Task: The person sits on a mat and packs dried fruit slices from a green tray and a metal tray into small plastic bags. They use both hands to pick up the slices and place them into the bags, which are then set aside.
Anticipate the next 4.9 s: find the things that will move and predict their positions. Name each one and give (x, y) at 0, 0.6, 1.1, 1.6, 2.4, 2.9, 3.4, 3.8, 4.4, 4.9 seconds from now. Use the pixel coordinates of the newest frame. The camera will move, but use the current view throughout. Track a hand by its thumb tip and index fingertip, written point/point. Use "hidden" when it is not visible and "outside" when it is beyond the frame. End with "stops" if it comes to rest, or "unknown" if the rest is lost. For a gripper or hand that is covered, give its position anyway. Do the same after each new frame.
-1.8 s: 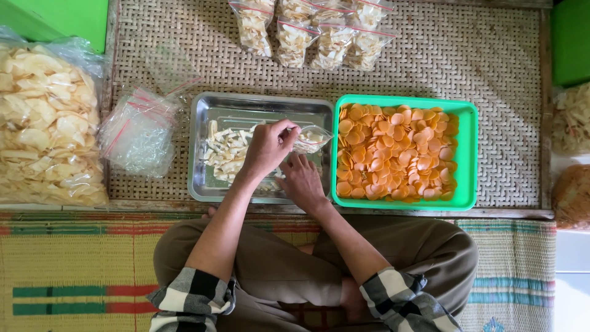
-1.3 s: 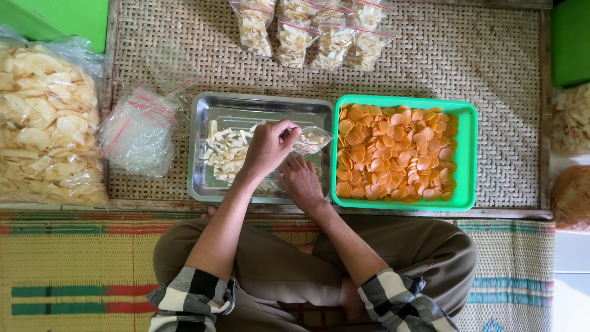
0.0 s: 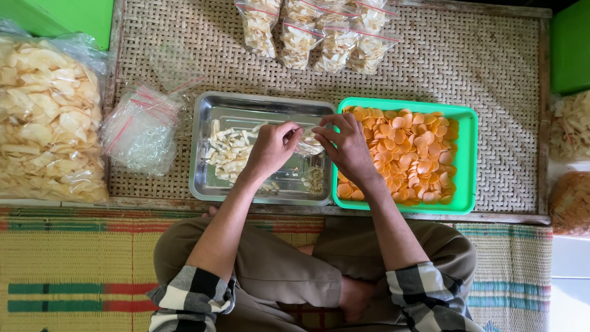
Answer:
left hand: (302, 133)/(303, 137) (301, 130)/(302, 135) (302, 132)/(303, 135) (301, 132)/(302, 135) (300, 134)/(299, 133) (304, 136)/(304, 137) (304, 134)/(300, 130) (299, 144)/(302, 139) stops
right hand: (315, 135)/(315, 133) (284, 184)/(280, 174) (263, 170)/(264, 158) (270, 167)/(270, 164) (325, 169)/(323, 167) (329, 144)/(331, 142) (319, 144)/(318, 144) (319, 144)/(320, 144) (320, 148)/(321, 143) (314, 162)/(318, 153)

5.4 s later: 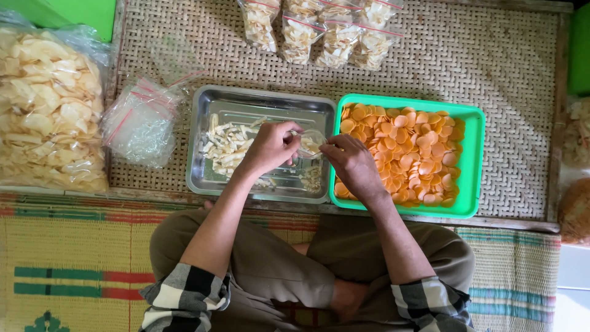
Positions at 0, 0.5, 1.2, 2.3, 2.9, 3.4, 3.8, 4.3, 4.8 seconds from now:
right hand: (325, 150)/(321, 150) (314, 175)/(314, 166) (262, 173)/(261, 167) (322, 141)/(322, 139) (328, 149)/(324, 147) (321, 161)/(321, 155) (286, 181)/(280, 175) (286, 171)/(279, 169) (307, 168)/(304, 164)

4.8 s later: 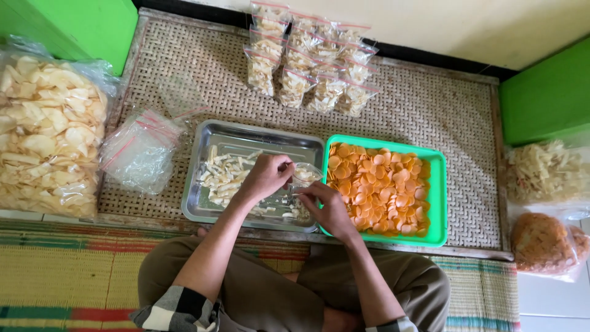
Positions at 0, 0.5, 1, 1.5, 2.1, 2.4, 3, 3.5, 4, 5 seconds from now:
left hand: (295, 168)/(294, 174) (297, 166)/(296, 170) (293, 164)/(293, 169) (294, 164)/(295, 168) (294, 164)/(294, 168) (294, 165)/(294, 169) (295, 166)/(295, 169) (297, 165)/(298, 170) (305, 168)/(299, 163) (302, 166)/(296, 168)
right hand: (298, 198)/(295, 194) (314, 172)/(312, 170) (314, 182)/(315, 177) (260, 213)/(260, 201) (263, 208)/(264, 201) (267, 204)/(268, 198) (318, 174)/(320, 173) (310, 179)/(312, 170) (318, 180)/(317, 178) (318, 179)/(316, 179)

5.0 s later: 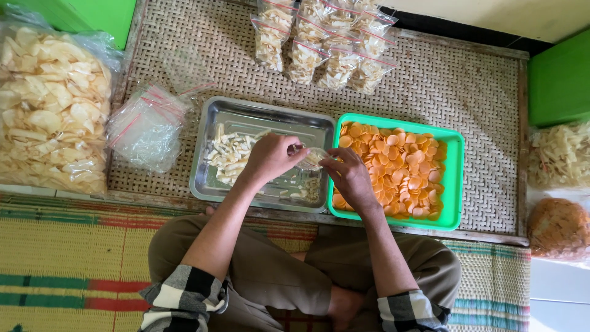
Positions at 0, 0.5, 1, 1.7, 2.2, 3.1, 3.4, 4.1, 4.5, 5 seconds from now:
left hand: (309, 151)/(301, 153) (301, 146)/(303, 147) (304, 145)/(303, 150) (306, 150)/(305, 154) (303, 154)/(302, 155) (304, 151)/(304, 152) (298, 150)/(297, 150) stops
right hand: (325, 165)/(323, 165) (311, 177)/(311, 171) (277, 191)/(283, 188) (281, 192)/(281, 190) (331, 161)/(330, 161) (292, 189)/(290, 184) (264, 179)/(268, 170) (263, 179)/(268, 173) (275, 185)/(274, 180) (327, 160)/(325, 158)

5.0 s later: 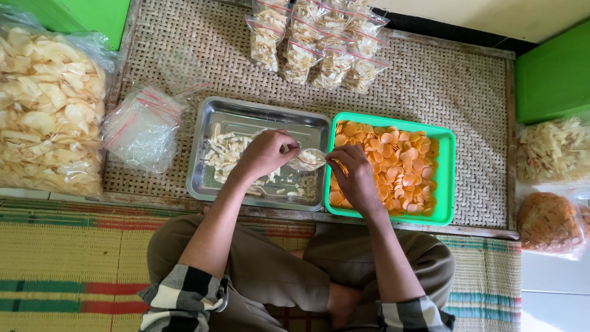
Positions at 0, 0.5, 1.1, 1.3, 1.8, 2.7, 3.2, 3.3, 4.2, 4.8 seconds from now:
right hand: (329, 161)/(327, 159) (325, 155)/(322, 150) (273, 180)/(277, 172) (270, 174)/(274, 171) (278, 181)/(280, 179) (308, 156)/(307, 156) (318, 153)/(319, 146) (316, 168)/(314, 163) (276, 183)/(279, 185) (319, 155)/(319, 151)

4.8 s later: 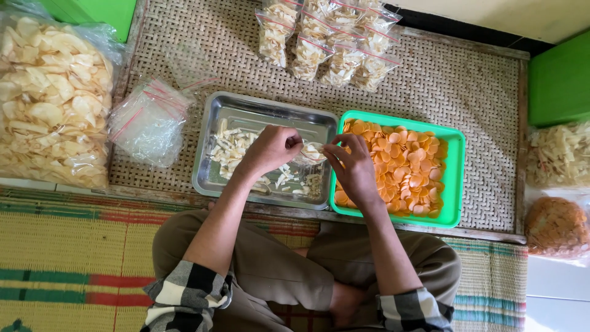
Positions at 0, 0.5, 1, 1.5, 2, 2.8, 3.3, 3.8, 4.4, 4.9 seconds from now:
right hand: (325, 152)/(325, 149) (317, 150)/(316, 146) (285, 190)/(282, 180) (257, 184)/(264, 177) (279, 187)/(281, 185) (317, 148)/(317, 147) (315, 151)/(316, 148) (263, 187)/(267, 175) (272, 181)/(274, 178) (310, 174)/(312, 171)

